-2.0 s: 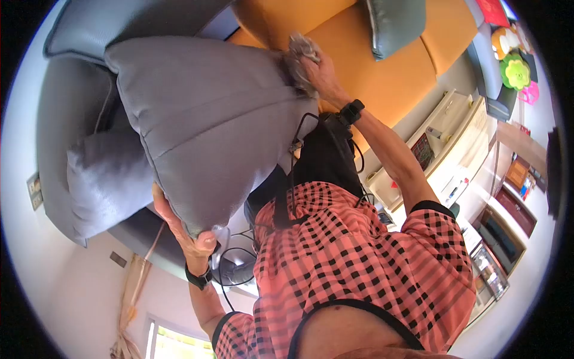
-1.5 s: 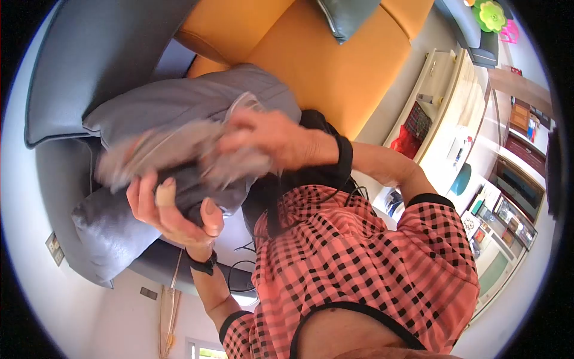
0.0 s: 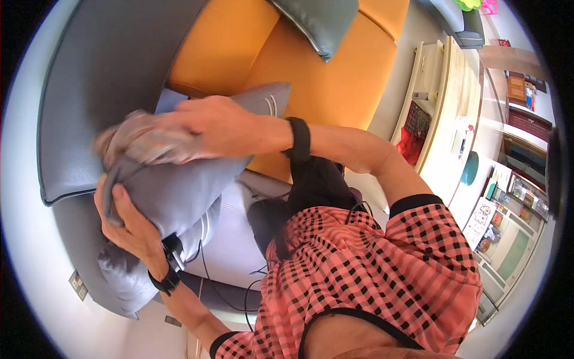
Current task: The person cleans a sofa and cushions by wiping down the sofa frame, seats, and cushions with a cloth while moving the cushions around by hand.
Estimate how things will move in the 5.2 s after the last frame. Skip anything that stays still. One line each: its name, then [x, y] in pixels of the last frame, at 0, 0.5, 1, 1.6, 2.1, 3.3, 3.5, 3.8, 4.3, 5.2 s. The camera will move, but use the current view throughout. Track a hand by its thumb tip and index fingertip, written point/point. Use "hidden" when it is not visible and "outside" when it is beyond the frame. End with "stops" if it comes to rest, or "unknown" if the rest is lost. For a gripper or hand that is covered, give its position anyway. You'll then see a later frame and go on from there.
gray cushion with two light stripes: [188, 175] [171, 162] [170, 171] [180, 152] [186, 152] [177, 159] [175, 162] [173, 165] [175, 153] [247, 144]
striped gray-brown cloth: [143, 140] [313, 91] [173, 133] [256, 48] [282, 164] [286, 137] [262, 89] [273, 149] [270, 143] [341, 112]
left hand: [112, 185]/[107, 175] [86, 176]/[87, 172] [90, 150]/[89, 155] [85, 156]/[82, 165] [87, 156]/[87, 162] [95, 156]/[93, 157] [95, 155]/[93, 154] [97, 153]/[93, 153] [131, 201]/[99, 193] [201, 186]/[201, 181]
right hand: [184, 161]/[158, 131] [303, 85]/[308, 82] [218, 158]/[202, 152] [260, 62]/[259, 47] [279, 155]/[282, 147] [284, 129]/[284, 122] [261, 91]/[261, 86] [266, 158]/[266, 155] [266, 139]/[268, 133] [342, 104]/[345, 100]

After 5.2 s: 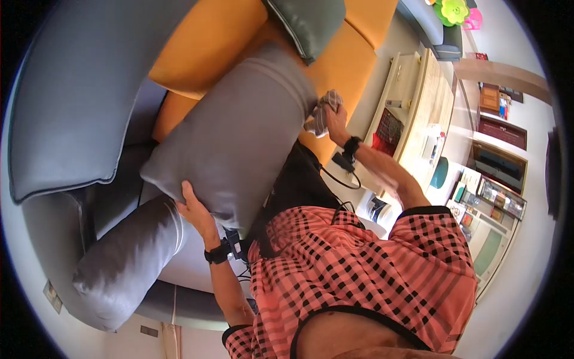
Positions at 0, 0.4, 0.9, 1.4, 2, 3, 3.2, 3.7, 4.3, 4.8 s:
gray cushion with two light stripes: [233, 139] [240, 139] [244, 136] [239, 140] [244, 138] [240, 144] [234, 141] [234, 143] [220, 140] [276, 82]
striped gray-brown cloth: [323, 113] [249, 41] [343, 148] [233, 45] [327, 121] [210, 142] [243, 153] [320, 124] [294, 164] [244, 120]
left hand: [183, 183]/[181, 178] [185, 197]/[189, 198] [188, 200]/[193, 202] [186, 204]/[191, 202] [188, 206]/[196, 204] [185, 203]/[188, 203] [175, 194]/[179, 197] [169, 191]/[176, 190] [187, 168]/[164, 164] [223, 38]/[205, 5]
right hand: [325, 106]/[327, 102] [251, 59]/[253, 47] [343, 153]/[342, 147] [249, 63]/[244, 50] [325, 128]/[329, 126] [221, 180]/[213, 167] [277, 168]/[262, 164] [316, 125]/[320, 115] [289, 148]/[289, 145] [264, 139]/[259, 134]

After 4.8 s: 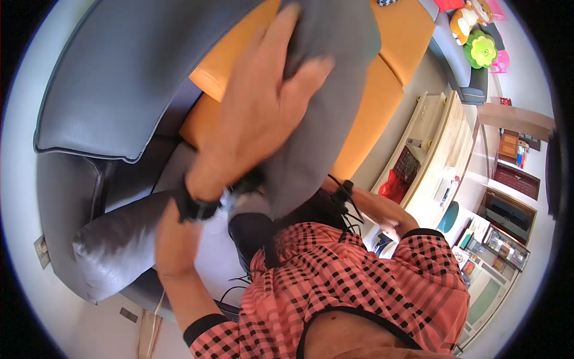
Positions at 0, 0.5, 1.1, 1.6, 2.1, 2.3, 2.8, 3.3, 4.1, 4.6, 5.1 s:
gray cushion with two light stripes: [323, 99] [313, 39] [292, 24] stops
gray cushion with two light stripes: [121, 247] [121, 247] [121, 247] [128, 235] [128, 271] stops
striped gray-brown cloth: [280, 130] [234, 71] [196, 75] [89, 138] [127, 49] [154, 33] [234, 132] [175, 218] [73, 284] [40, 228] [34, 169]
left hand: [303, 54]/[290, 24] [178, 155]/[175, 143] [83, 251]/[68, 245] [91, 238]/[79, 231] [77, 235]/[62, 229] [79, 219]/[64, 214] [79, 229]/[65, 230] [82, 280]/[70, 280] [98, 303]/[87, 304] [87, 288]/[73, 290] [82, 284]/[69, 286]
right hand: [297, 150]/[292, 145] [232, 46]/[240, 51] [192, 79]/[188, 71] [83, 153]/[70, 142] [126, 73]/[113, 55] [150, 57]/[137, 36] [228, 140]/[235, 127] [186, 239]/[179, 225] [113, 293]/[74, 296] [49, 231]/[27, 216] [20, 179]/[20, 153]

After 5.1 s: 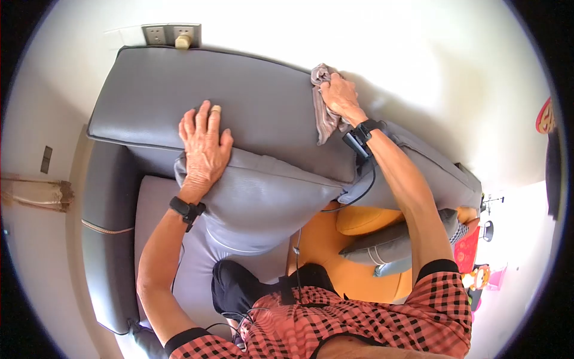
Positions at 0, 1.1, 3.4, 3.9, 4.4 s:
striped gray-brown cloth: [325, 101] [235, 73] hidden hidden [297, 153]
right hand: [324, 84]/[332, 84] [240, 72]/[242, 62] unknown

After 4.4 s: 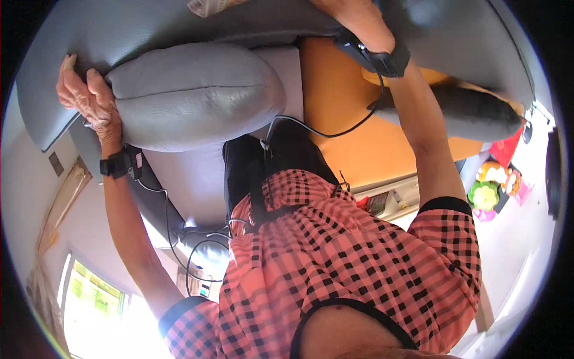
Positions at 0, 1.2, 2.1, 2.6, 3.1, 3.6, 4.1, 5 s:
gray cushion with two light stripes: [196, 97] [281, 165] [304, 136] [289, 124] [263, 79] [275, 79] stops
striped gray-brown cloth: [213, 6] outside [240, 35] [353, 50] hidden hidden hidden hidden
left hand: [93, 69]/[76, 52] [234, 218]/[229, 190] [251, 147]/[248, 111] [267, 171]/[228, 107] [204, 76]/[184, 35] unknown
right hand: outside outside [273, 31]/[274, 24] [362, 55]/[365, 37] unknown

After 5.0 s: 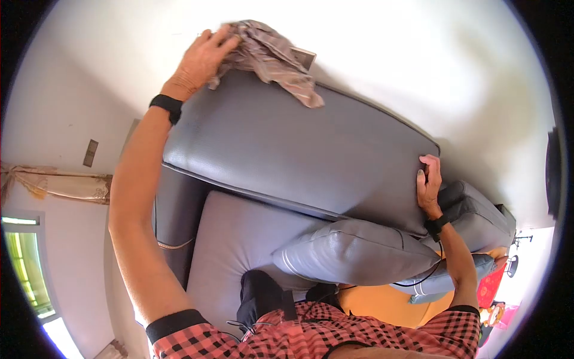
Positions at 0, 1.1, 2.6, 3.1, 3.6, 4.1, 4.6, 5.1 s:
striped gray-brown cloth: [265, 58] [221, 69] [228, 59] [283, 134] [251, 129] [230, 76] [177, 104] [270, 182]
left hand: [215, 54]/[236, 37] [249, 82]/[259, 78] [202, 79]/[205, 65] [287, 189]/[304, 169] [217, 160]/[223, 142] [195, 70]/[200, 63] [174, 152]/[168, 135] [298, 211]/[309, 194]

